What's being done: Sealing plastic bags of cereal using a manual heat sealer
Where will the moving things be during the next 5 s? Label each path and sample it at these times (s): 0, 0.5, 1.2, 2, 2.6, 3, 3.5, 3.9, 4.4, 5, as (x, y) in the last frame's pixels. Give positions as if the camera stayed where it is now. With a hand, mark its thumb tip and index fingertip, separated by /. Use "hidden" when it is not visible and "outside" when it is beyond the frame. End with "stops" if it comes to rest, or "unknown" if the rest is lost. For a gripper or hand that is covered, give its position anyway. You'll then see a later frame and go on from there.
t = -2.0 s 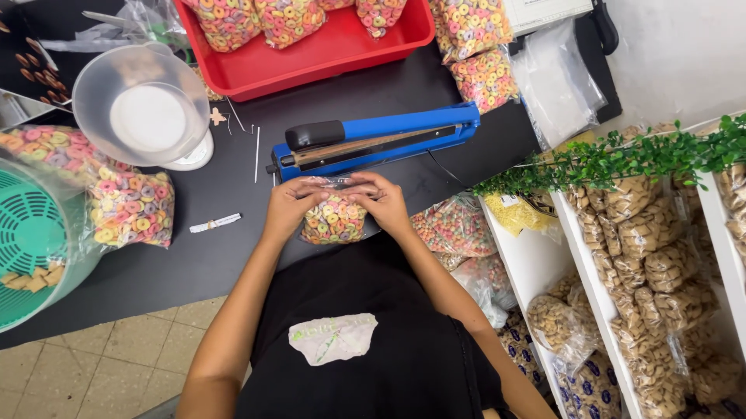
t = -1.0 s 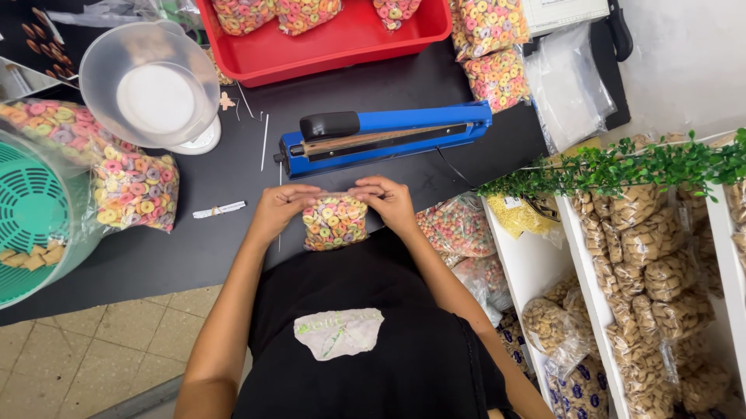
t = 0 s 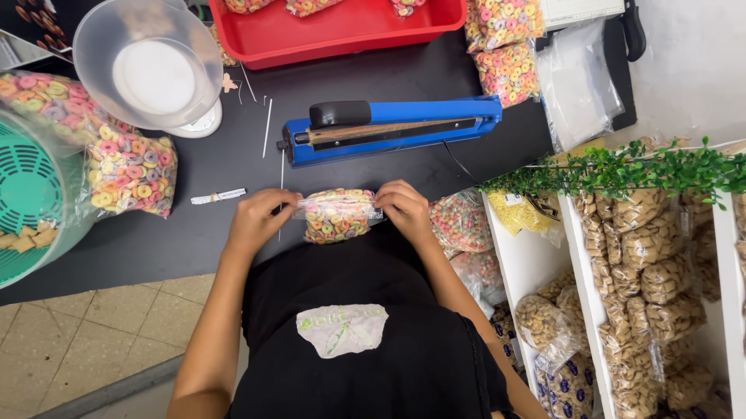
small clear bag of colorful cereal rings: (338, 215) (337, 216) (337, 214) (336, 212) (340, 201) (341, 202) (345, 201) stops
left hand: (296, 206)/(299, 204) (303, 202)/(295, 208) (304, 196)/(299, 198) (298, 189)/(299, 196) (290, 189)/(292, 181) (316, 197)/(306, 162) (320, 171)/(324, 171) (312, 165)/(315, 164) (307, 163)/(314, 160) (344, 202)/(347, 183)
right hand: (373, 198)/(373, 206) (375, 197)/(378, 200) (374, 193)/(381, 196) (378, 186)/(378, 193) (380, 182)/(386, 193) (379, 185)/(384, 192) (385, 186)/(396, 182) (390, 182)/(398, 171) stops

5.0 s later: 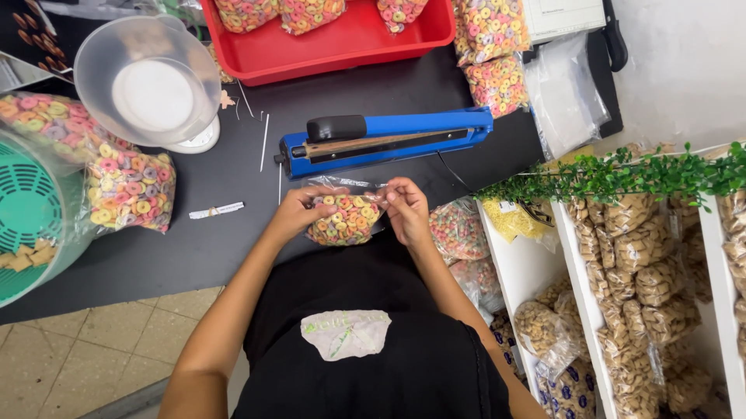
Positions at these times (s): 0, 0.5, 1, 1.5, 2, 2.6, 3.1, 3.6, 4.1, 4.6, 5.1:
left hand: (341, 212)/(344, 193) (339, 203)/(338, 188) (335, 198)/(336, 192) (316, 193)/(318, 191) (311, 197)/(310, 184) (343, 208)/(340, 190) (335, 202)/(337, 196) (313, 198)/(314, 191) (300, 193)/(306, 192) (293, 192)/(304, 197) (304, 193)/(307, 192)
right hand: (389, 193)/(389, 181) (351, 210)/(362, 166) (359, 199)/(364, 170) (369, 194)/(371, 173) (373, 190)/(370, 181) (351, 211)/(358, 172) (358, 202)/(360, 178) (372, 197)/(375, 189) (375, 192)/(379, 184) stops

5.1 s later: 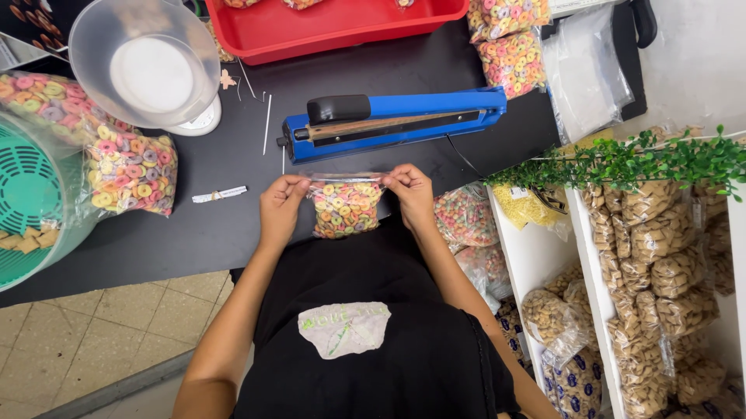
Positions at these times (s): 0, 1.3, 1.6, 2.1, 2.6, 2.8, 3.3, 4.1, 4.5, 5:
small clear bag of colorful cereal rings: (346, 207) (349, 202) (355, 198) (381, 176) (392, 164) (390, 163) (392, 161) (389, 159) (392, 161) (395, 161)
left hand: (306, 179)/(310, 178) (324, 179)/(324, 177) (325, 174)/(327, 177) (345, 152)/(351, 154) (363, 160)/(349, 147) (380, 171)/(366, 154) (391, 167)/(372, 152) (392, 163)/(376, 146) (390, 165)/(377, 148) (387, 170)/(377, 153)
right hand: (382, 175)/(388, 173) (381, 173)/(375, 173) (389, 166)/(380, 169) (415, 137)/(404, 141) (423, 117)/(413, 121) (420, 117)/(412, 119) (421, 115)/(424, 122) (350, 164)/(355, 132) (335, 158)/(345, 129) (334, 159)/(340, 132)

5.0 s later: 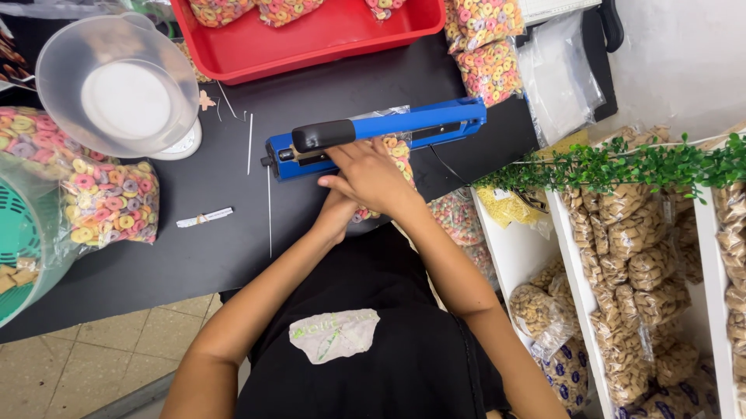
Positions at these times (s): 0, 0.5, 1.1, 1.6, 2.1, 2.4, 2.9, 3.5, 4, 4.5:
right hand: (322, 179)/(326, 149) (359, 162)/(368, 140) (352, 164)/(362, 146) (384, 174)/(375, 167) (356, 101)/(349, 85) (351, 106)/(347, 91) (364, 105)/(347, 81) stops

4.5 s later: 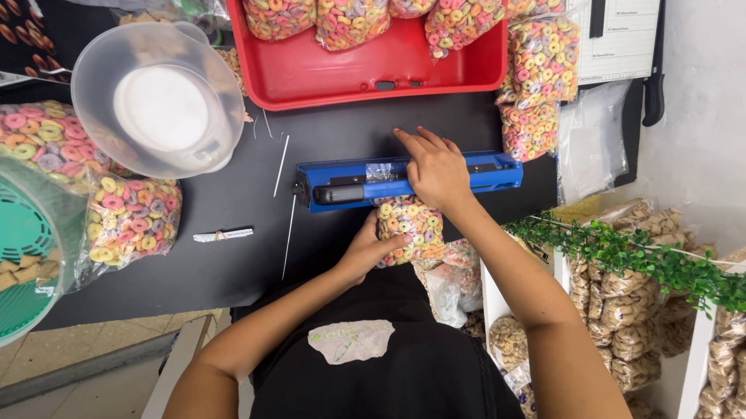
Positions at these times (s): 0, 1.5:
blue heat sealer arm with black grip: (415, 187) (430, 209)
right hand: (415, 160)/(396, 133) (400, 204)/(398, 186)

